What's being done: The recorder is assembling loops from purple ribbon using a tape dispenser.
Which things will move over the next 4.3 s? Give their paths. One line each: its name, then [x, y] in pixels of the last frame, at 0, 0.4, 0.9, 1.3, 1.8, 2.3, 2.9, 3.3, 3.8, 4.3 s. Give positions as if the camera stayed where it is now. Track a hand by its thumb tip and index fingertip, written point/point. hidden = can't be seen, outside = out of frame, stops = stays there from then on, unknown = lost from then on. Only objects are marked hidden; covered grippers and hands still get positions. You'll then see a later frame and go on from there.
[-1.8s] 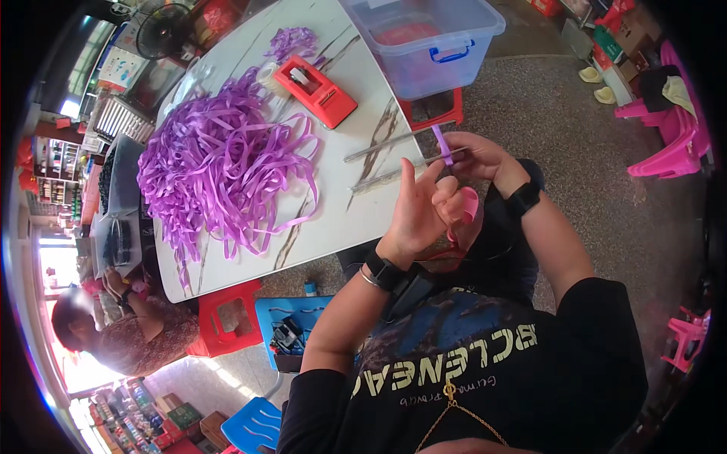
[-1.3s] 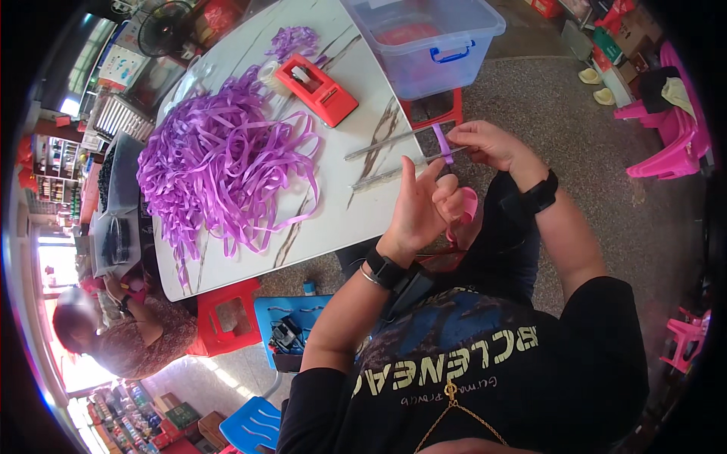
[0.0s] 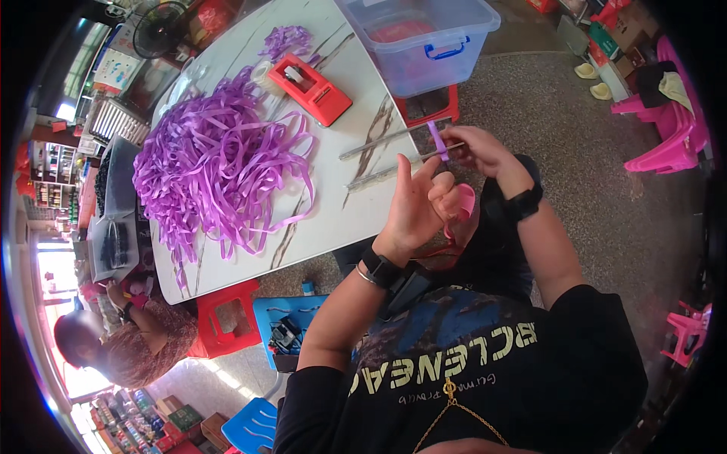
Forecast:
purple ribbon loop: [437, 141] [435, 133] [439, 142] [442, 142] [456, 139] [382, 30] hidden hidden hidden hidden
left hand: [402, 151]/[440, 171] [400, 152]/[452, 156] unknown
right hand: [448, 124]/[440, 141] [427, 143]/[447, 147] [442, 139]/[427, 144] [439, 133]/[423, 136] [451, 116]/[451, 130] [365, 27]/[372, 34] [229, 49]/[223, 41] [260, 143]/[261, 128] [250, 129]/[257, 113] [275, 136]/[285, 124]

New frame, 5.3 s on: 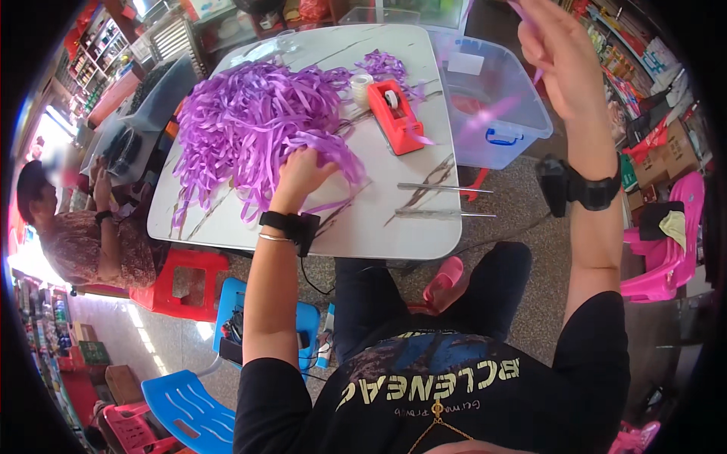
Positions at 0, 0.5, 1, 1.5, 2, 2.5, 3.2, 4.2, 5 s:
purple ribbon loop: [500, 108] [567, 322] [610, 229] [550, 211] [528, 193] [487, 234] [504, 240] [504, 223] [509, 229]
left hand: [336, 169]/[319, 158] [325, 162]/[310, 158] [394, 156]/[385, 139] [524, 259]/[535, 221] [499, 222]/[506, 229] [480, 236]/[488, 262] [491, 251]/[500, 246] [514, 181]/[523, 196] [477, 207]/[479, 224]

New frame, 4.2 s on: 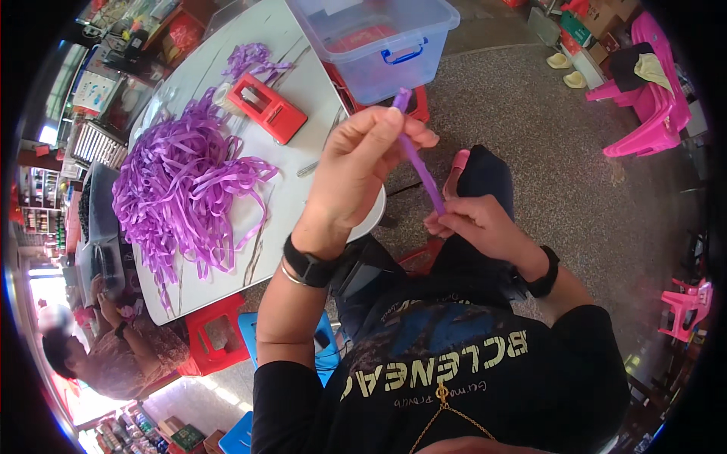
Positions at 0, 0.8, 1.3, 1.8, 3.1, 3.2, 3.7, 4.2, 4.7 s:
purple ribbon loop: [419, 162] [433, 164] [438, 164] [443, 169] [450, 218] [450, 212] [427, 213] [426, 231] [413, 207]
left hand: [389, 115]/[415, 125] [344, 183]/[363, 197] [349, 213]/[352, 219] [356, 216]/[359, 222] [399, 208]/[406, 235] [401, 211]/[405, 230] [406, 229]/[406, 221] [404, 205]/[397, 227] [408, 183]/[412, 192]
right hand: [442, 221]/[433, 220] [509, 169]/[504, 160] [508, 158]/[523, 113] [502, 156]/[532, 96] [432, 209]/[428, 188] [427, 212]/[422, 197] [441, 189]/[433, 202] [429, 213]/[438, 210] [444, 187]/[446, 202]

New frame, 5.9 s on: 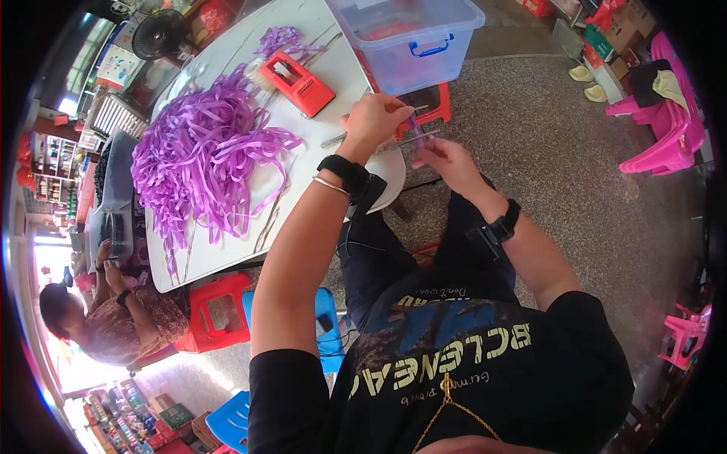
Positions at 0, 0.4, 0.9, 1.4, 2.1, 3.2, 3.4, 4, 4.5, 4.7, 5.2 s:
purple ribbon loop: [417, 132] [431, 179] [440, 202] [440, 201] [439, 210] [392, 76] [400, 96] [428, 166] [407, 103] [408, 113] [415, 132]
left hand: [409, 113]/[402, 113] [407, 110]/[396, 108] [404, 103]/[395, 104] [404, 104]/[395, 106] [403, 106]/[394, 108] [398, 113]/[396, 116] [395, 105]/[389, 105] [409, 119]/[402, 119] [393, 103]/[391, 110] [395, 104]/[391, 109] [408, 117]/[401, 117]
right hand: [422, 153]/[417, 152] [458, 240]/[457, 238] [466, 297]/[468, 289] [465, 299]/[463, 292] [463, 316]/[456, 303] [369, 7]/[369, 23] [381, 48]/[377, 55] [450, 230]/[439, 227] [402, 65]/[390, 68] [400, 80]/[392, 88] [420, 149]/[418, 151]

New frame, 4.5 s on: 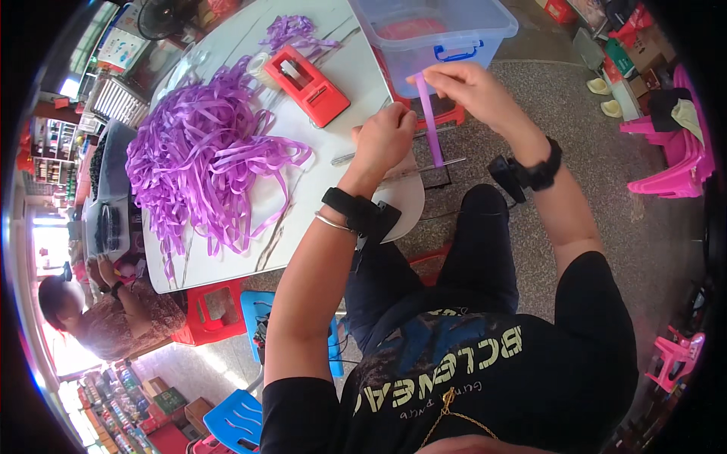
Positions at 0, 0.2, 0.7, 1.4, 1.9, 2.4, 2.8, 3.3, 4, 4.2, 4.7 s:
purple ribbon loop: [429, 119] [428, 128] [433, 149] [432, 146] [434, 149] [435, 151] [434, 156] [432, 156] [428, 144] [427, 149] [432, 152]
piece of clear tape: hidden hidden hidden hidden hidden hidden hidden [308, 73] [318, 98] [314, 96] [327, 97]
left hand: [413, 116]/[409, 122] [414, 118]/[409, 121] [428, 134]/[420, 131] [409, 141]/[422, 148] [401, 164]/[449, 175] [386, 157]/[444, 178] [388, 160]/[437, 182] [387, 159]/[437, 180] [384, 160]/[440, 181] [384, 162]/[433, 189] [385, 160]/[440, 177]
right hand: [429, 78]/[414, 79] [422, 89]/[411, 96] [437, 168]/[434, 169] [437, 170]/[434, 171] [441, 169]/[441, 173] [451, 163]/[456, 182] [314, 68]/[326, 68] [308, 77]/[318, 77] [323, 105]/[335, 107] [320, 103]/[333, 107] [333, 101]/[347, 99]

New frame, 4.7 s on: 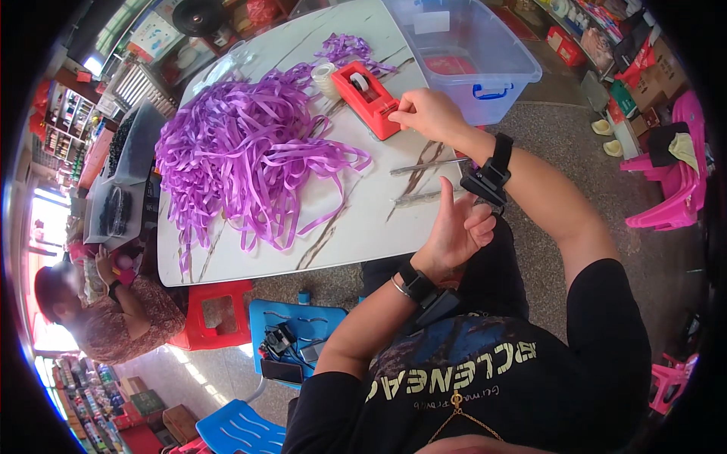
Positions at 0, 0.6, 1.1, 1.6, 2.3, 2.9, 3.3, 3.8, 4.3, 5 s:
right hand: [394, 119]/[404, 119] [471, 161]/[479, 161] [477, 175]/[482, 164] [482, 174]/[490, 159] [474, 166]/[461, 168] [472, 170]/[467, 175] [488, 156]/[478, 168] [477, 170]/[470, 174] [473, 171]/[468, 180] [476, 170]/[489, 175]

